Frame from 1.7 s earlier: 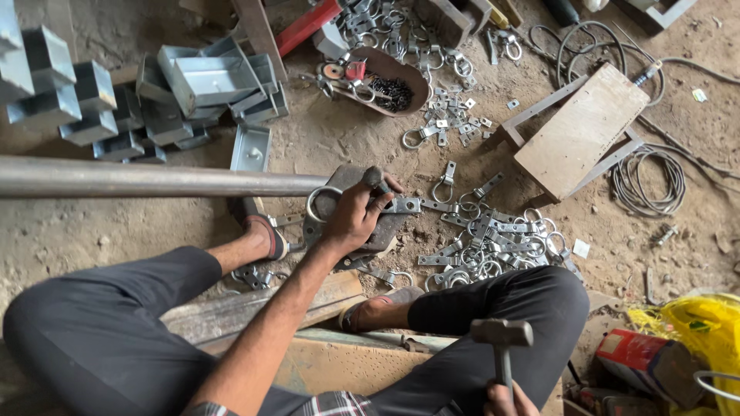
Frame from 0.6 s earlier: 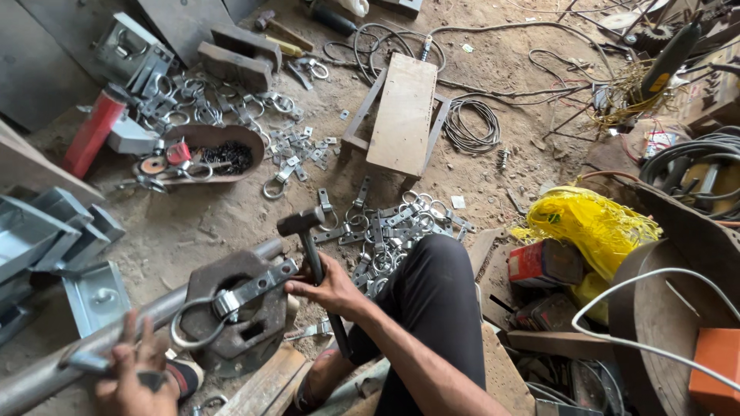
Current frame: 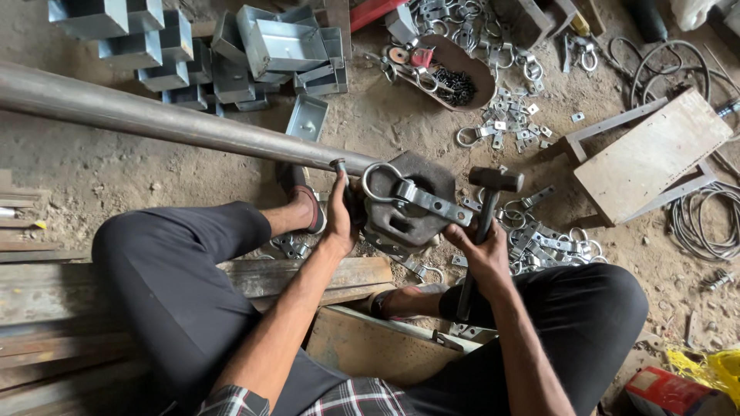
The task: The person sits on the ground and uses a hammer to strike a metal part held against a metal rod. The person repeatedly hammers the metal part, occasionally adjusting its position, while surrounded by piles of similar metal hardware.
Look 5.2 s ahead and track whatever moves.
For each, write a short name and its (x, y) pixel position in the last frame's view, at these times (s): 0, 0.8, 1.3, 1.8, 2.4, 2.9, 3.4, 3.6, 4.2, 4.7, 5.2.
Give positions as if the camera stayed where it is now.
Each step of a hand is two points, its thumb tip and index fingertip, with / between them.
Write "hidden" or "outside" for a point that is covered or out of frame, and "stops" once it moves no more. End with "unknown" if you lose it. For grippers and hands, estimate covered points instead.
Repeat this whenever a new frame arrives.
small sledge hammer with dark handle: (483, 222) (470, 219) (510, 250) (534, 250) (533, 246) (546, 232) (502, 239) (522, 294) (511, 306) (500, 291) (492, 247)
steel punch: (346, 187) (314, 218) (379, 198) (425, 185) (436, 177) (436, 187) (431, 186) (427, 176) (428, 194) (451, 210) (446, 199)
metal strap with ring: (417, 198) (399, 206) (418, 208) (427, 206) (419, 199) (396, 203) (395, 200) (406, 198) (414, 199) (402, 196) (396, 192)
left hand: (338, 175)/(362, 175) (307, 211)/(313, 207) (392, 198)/(394, 193) (444, 190)/(433, 186) (453, 190)/(446, 181) (444, 195)/(439, 193) (441, 193)/(441, 187) (440, 184)/(441, 178) (446, 203)/(447, 197) (452, 210)/(457, 197) (452, 206)/(452, 194)
right hand: (447, 229)/(468, 234) (440, 224)/(457, 224) (482, 245)/(489, 246) (506, 242)/(507, 242) (531, 242)/(513, 260) (540, 251)/(523, 261) (507, 257)/(486, 281) (528, 306)/(498, 327) (522, 306)/(478, 308) (502, 297)/(474, 302) (502, 267)/(487, 276)

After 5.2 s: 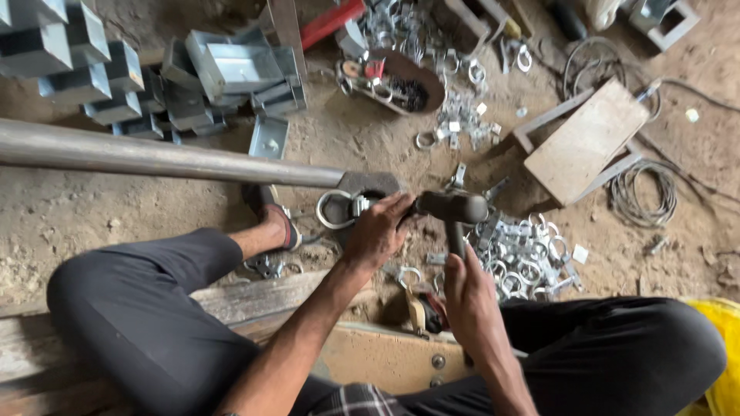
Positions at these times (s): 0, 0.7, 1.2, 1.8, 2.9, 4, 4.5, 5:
small sledge hammer with dark handle: (457, 248) (505, 298) (490, 296) (668, 216) (483, 296) (643, 241) (525, 265) (532, 299)
steel punch: (412, 208) (380, 187) (402, 180) (417, 194) (387, 178) (416, 200) (431, 223) (354, 169)
metal strap with ring: (364, 207) (381, 211) (376, 208) (368, 213) (376, 211) (373, 218) (376, 214) (383, 224)
left hand: (418, 214)/(417, 203) (396, 192)/(398, 190) (414, 191)/(406, 184) (420, 201)/(417, 180) (403, 188)/(396, 184) (421, 207)/(420, 194) (423, 217)/(425, 211) (351, 178)/(351, 179)
right hand: (468, 266)/(456, 276) (516, 302)/(486, 317) (500, 298)/(471, 322) (550, 247)/(522, 262) (494, 292)/(472, 315) (574, 284)/(534, 291) (533, 274)/(506, 296) (537, 308)/(508, 330)

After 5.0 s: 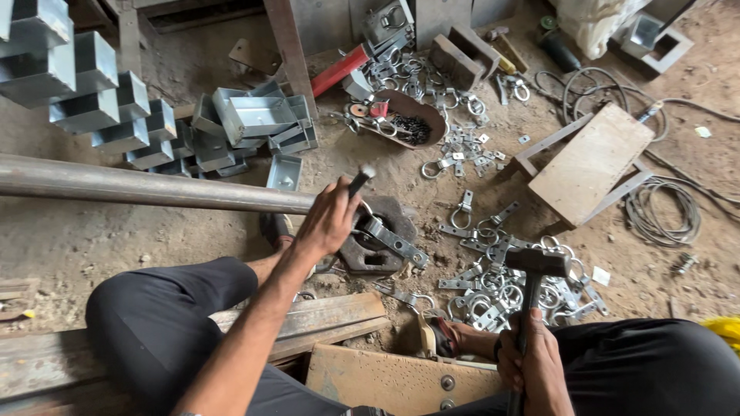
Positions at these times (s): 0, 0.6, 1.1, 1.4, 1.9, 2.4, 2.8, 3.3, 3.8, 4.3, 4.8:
small sledge hammer with dark handle: (531, 300) (524, 299) (524, 294) (522, 292) (519, 294) (522, 295) (506, 290) (614, 284) (482, 284) (490, 297) (482, 295)
steel punch: (356, 186) (330, 201) (388, 222) (389, 220) (400, 219) (395, 213) (410, 222) (417, 224) (396, 211) (392, 203) (404, 207)
metal strap with ring: (385, 236) (383, 229) (384, 224) (382, 223) (384, 218) (385, 220) (377, 220) (372, 223) (380, 224) stops
left hand: (353, 194)/(354, 196) (346, 214)/(350, 216) (407, 227)/(401, 222) (409, 229)/(400, 217) (414, 223)/(410, 218) (411, 223)/(405, 214) (420, 225)/(417, 207) (416, 227)/(416, 212) (409, 218)/(407, 206) (408, 211)/(404, 209) (419, 213)/(416, 206)
right hand: (537, 309)/(510, 333) (532, 302)/(507, 327) (531, 297)/(508, 324) (530, 297)/(507, 325) (526, 298)/(506, 324) (528, 300)/(508, 327) (512, 299)/(492, 326) (525, 289)/(513, 287) (492, 301)/(475, 329) (501, 303)/(476, 326) (495, 299)/(468, 324)

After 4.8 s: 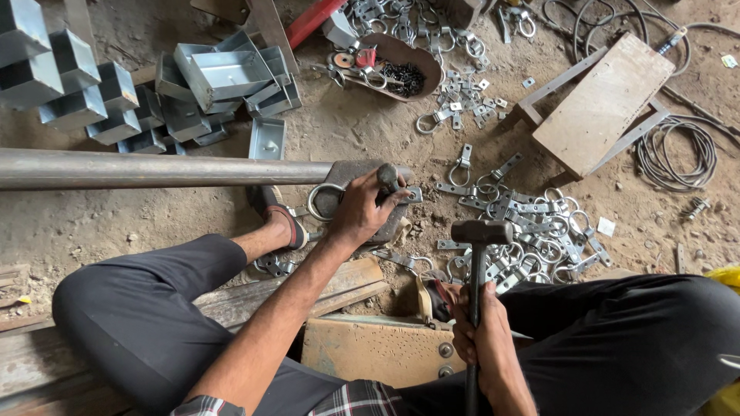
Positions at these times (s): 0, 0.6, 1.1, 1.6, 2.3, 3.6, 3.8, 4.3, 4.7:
small sledge hammer with dark handle: (478, 277) (461, 249) (469, 206) (498, 275) (483, 267) (492, 276) (499, 276) (490, 272) (486, 267)
steel punch: (387, 183) (395, 184) (399, 185) (372, 164) (387, 167) (373, 163) (370, 171) (379, 175) (393, 185)
metal strap with ring: (365, 199) (348, 198) (343, 197) (361, 198) (357, 197) (358, 195) (365, 194) (367, 192) (356, 191)
left hand: (404, 189)/(402, 179) (405, 188)/(406, 183) (405, 186)/(406, 180) (388, 174)/(389, 173) (397, 178)/(398, 173) (383, 173)/(390, 170) (382, 175)/(389, 173) (392, 181)/(394, 179) (404, 193)/(404, 179)
right hand: (491, 282)/(462, 309) (479, 259)/(460, 286) (472, 226)/(458, 248) (511, 282)/(482, 307) (493, 279)/(467, 296) (498, 287)/(475, 303) (503, 289)/(481, 308) (495, 284)/(476, 306) (499, 280)/(476, 299)

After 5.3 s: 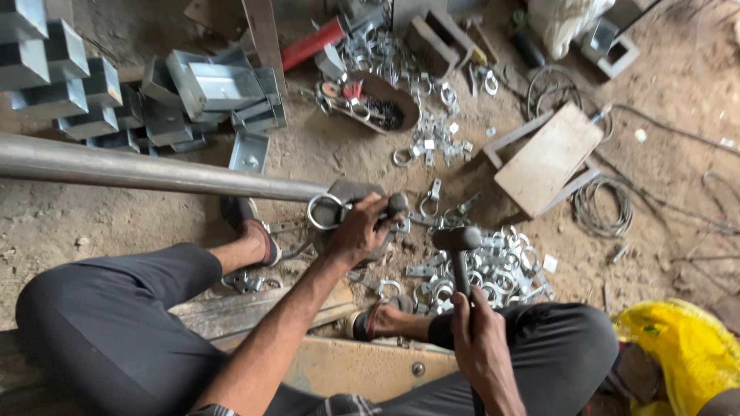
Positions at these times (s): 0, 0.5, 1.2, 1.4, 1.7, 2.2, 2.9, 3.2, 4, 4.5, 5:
small sledge hammer with dark handle: (461, 280) (448, 244) (521, 339) (528, 349) (523, 374) outside outside (446, 380) (389, 340) (428, 331) (470, 293)
steel punch: (392, 209) (385, 215) (311, 315) (301, 336) (293, 380) outside outside outside outside outside (301, 147)
metal strap with ring: (355, 216) (347, 221) (381, 214) stops
left hand: (398, 216)/(399, 207) (398, 222)/(397, 213) (320, 321)/(321, 304) (315, 354)/(314, 330) (310, 393)/(309, 373) outside outside outside outside outside (331, 186)/(313, 187)
right hand: (465, 293)/(459, 303) (478, 275)/(464, 275) (526, 347)/(504, 351) (529, 354)/(504, 361) (528, 380)/(501, 386) outside outside outside/(442, 384) (393, 407)/(402, 356) (416, 367)/(424, 349) (446, 321)/(451, 330)

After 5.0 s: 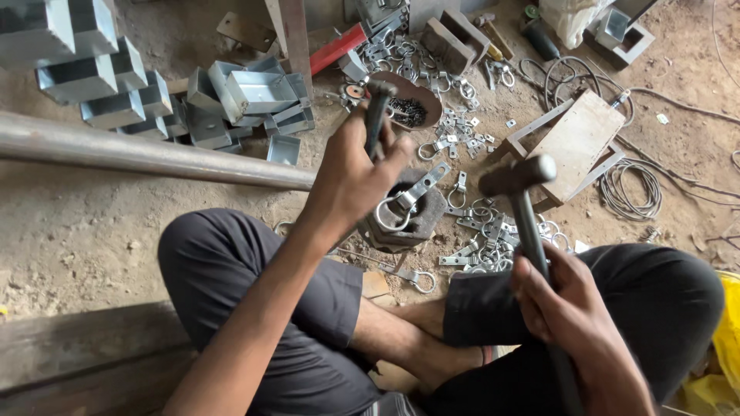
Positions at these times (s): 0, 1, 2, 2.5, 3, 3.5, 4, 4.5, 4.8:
small sledge hammer with dark handle: (531, 237) (451, 174) (466, 207) (469, 216) (471, 219) (464, 220) (457, 201) stops
steel punch: (376, 119) (326, 200) (348, 205) (342, 206) (351, 201) (344, 200) (335, 178) (415, 171) (415, 180)
metal strap with ring: (413, 194) (385, 198) (404, 209) (400, 211) (405, 209) (401, 208) (395, 196) (423, 195) (422, 193)
left hand: (403, 151)/(385, 154) (353, 207)/(333, 209) (367, 206)/(353, 218) (361, 212)/(352, 219) (364, 208)/(355, 212) (355, 203)/(349, 211) (349, 179)/(352, 182) (421, 171)/(417, 170) (426, 168)/(425, 184)
right hand: (513, 262)/(514, 275) (428, 175)/(435, 182) (448, 200)/(454, 211) (450, 207)/(452, 213) (450, 207)/(448, 218) (441, 207)/(446, 226) (433, 206)/(442, 221) (430, 203)/(445, 219) (428, 201)/(441, 219)

